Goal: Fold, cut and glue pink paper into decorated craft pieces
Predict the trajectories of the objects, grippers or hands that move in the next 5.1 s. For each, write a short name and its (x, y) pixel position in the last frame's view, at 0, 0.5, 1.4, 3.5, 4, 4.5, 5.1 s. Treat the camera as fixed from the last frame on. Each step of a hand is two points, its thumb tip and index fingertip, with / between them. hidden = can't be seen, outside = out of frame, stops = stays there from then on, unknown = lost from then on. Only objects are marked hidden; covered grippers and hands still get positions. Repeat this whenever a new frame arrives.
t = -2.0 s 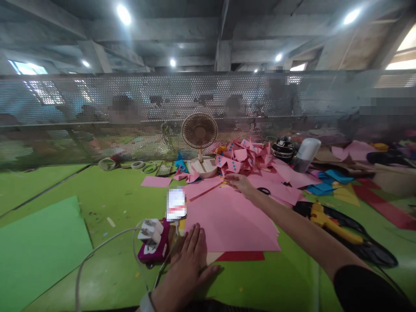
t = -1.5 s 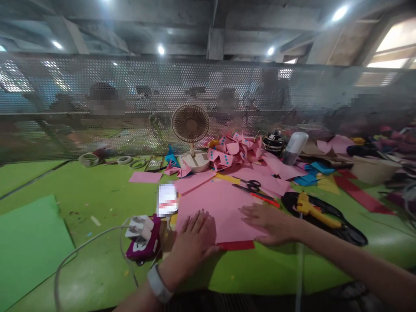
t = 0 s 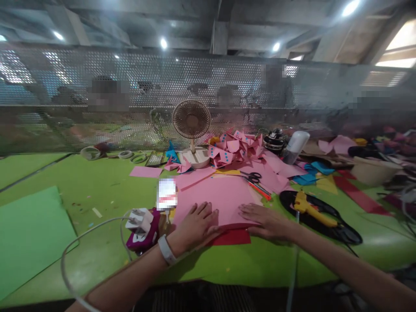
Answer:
pink paper sheet: (216, 202) (211, 202) (215, 198) (215, 190) (216, 189) (210, 202) (210, 204)
left hand: (219, 229)/(219, 213) (221, 220)/(219, 224) (210, 221)/(215, 205) unknown
right hand: (250, 232)/(239, 214) (241, 206)/(250, 212) (234, 218)/(224, 203) (238, 224)/(226, 203) (236, 220)/(224, 202) (234, 232)/(222, 207) (235, 234)/(222, 209)

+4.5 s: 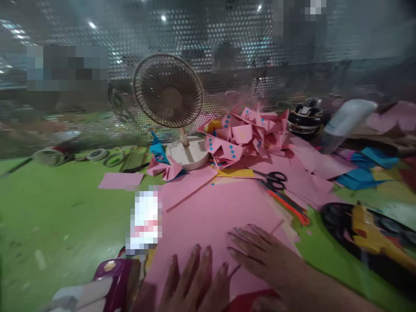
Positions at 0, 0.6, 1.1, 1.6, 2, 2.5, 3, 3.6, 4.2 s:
pink paper sheet: (211, 234) (211, 237) (212, 229) (208, 226) (209, 240) (206, 247) (209, 232) (205, 261) (206, 287)
left hand: (213, 295)/(225, 270) (217, 303)/(226, 274) (218, 298)/(230, 275) unknown
right hand: outside/(230, 254) (257, 308)/(231, 256) outside/(230, 254) outside/(231, 251) (270, 263)/(255, 213) (265, 251)/(257, 211) (264, 250)/(255, 209) (228, 284)/(225, 219) unknown

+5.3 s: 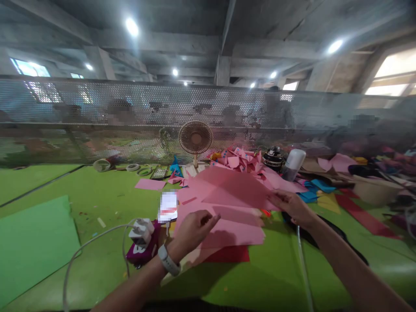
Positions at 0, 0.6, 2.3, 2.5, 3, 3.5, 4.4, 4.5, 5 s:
pink paper sheet: (224, 191) (229, 210) (221, 216) (221, 211) stops
left hand: (218, 217)/(215, 221) (205, 202)/(213, 200) (197, 226)/(191, 234) (198, 219)/(195, 217) (234, 262)/(230, 225) (234, 260)/(228, 224) stops
right hand: (268, 199)/(262, 197) (253, 197)/(246, 189) (244, 218)/(249, 225) (240, 213)/(250, 220) (240, 215)/(248, 220) (241, 216)/(246, 219) (242, 213)/(247, 215) (242, 213)/(247, 215) (250, 205)/(247, 204)

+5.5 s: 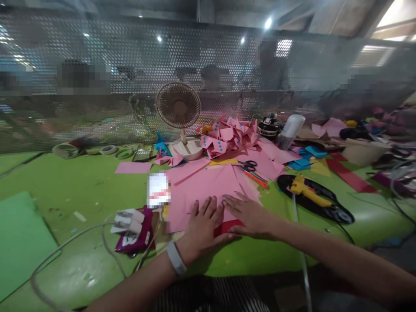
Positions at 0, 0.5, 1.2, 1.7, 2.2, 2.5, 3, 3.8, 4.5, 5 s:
left hand: (232, 238)/(226, 205) (229, 245)/(222, 207) (220, 253)/(212, 209) (218, 253)/(210, 207) (218, 252)/(210, 207) (217, 246)/(208, 207) (227, 209)/(216, 214) (200, 215)/(195, 216) (188, 219)/(177, 237) unknown
right hand: (231, 233)/(222, 204) (242, 232)/(232, 203) (246, 214)/(243, 196) (207, 213)/(219, 213) (246, 204)/(258, 206) (242, 200)/(252, 204) (235, 210)/(246, 210) (235, 211)/(247, 211) (240, 211)/(252, 210) (237, 209)/(246, 205)

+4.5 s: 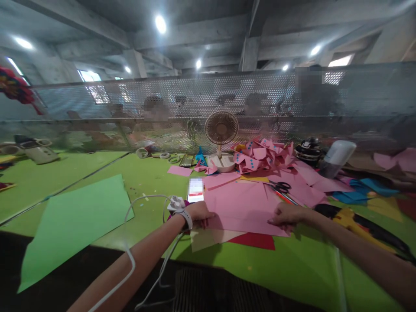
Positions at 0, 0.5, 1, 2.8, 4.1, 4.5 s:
pink paper sheet: (240, 201) (237, 200) (234, 194) (234, 196) (237, 192) (237, 192)
orange utility knife: (285, 198) (285, 198) (285, 198) (280, 200) (286, 212) (284, 215)
right hand: (267, 223)/(281, 227) (264, 221)/(274, 220) (291, 192)/(296, 197) (295, 206)/(296, 205) (291, 222)/(291, 219) (290, 224)/(291, 222)

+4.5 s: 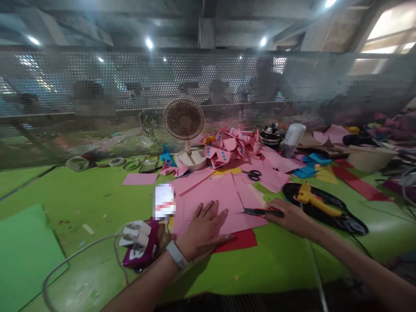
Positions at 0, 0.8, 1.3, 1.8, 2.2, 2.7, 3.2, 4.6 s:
orange utility knife: (263, 212) (261, 211) (257, 208) (256, 209) (254, 211) (251, 213) (249, 214) (239, 215)
right hand: (268, 216)/(267, 212) (264, 215)/(263, 209) (263, 213)/(257, 205) (263, 214)/(256, 204) (260, 216)/(254, 206) (260, 217)/(253, 209) (257, 219)/(250, 210) (246, 220)/(239, 211)

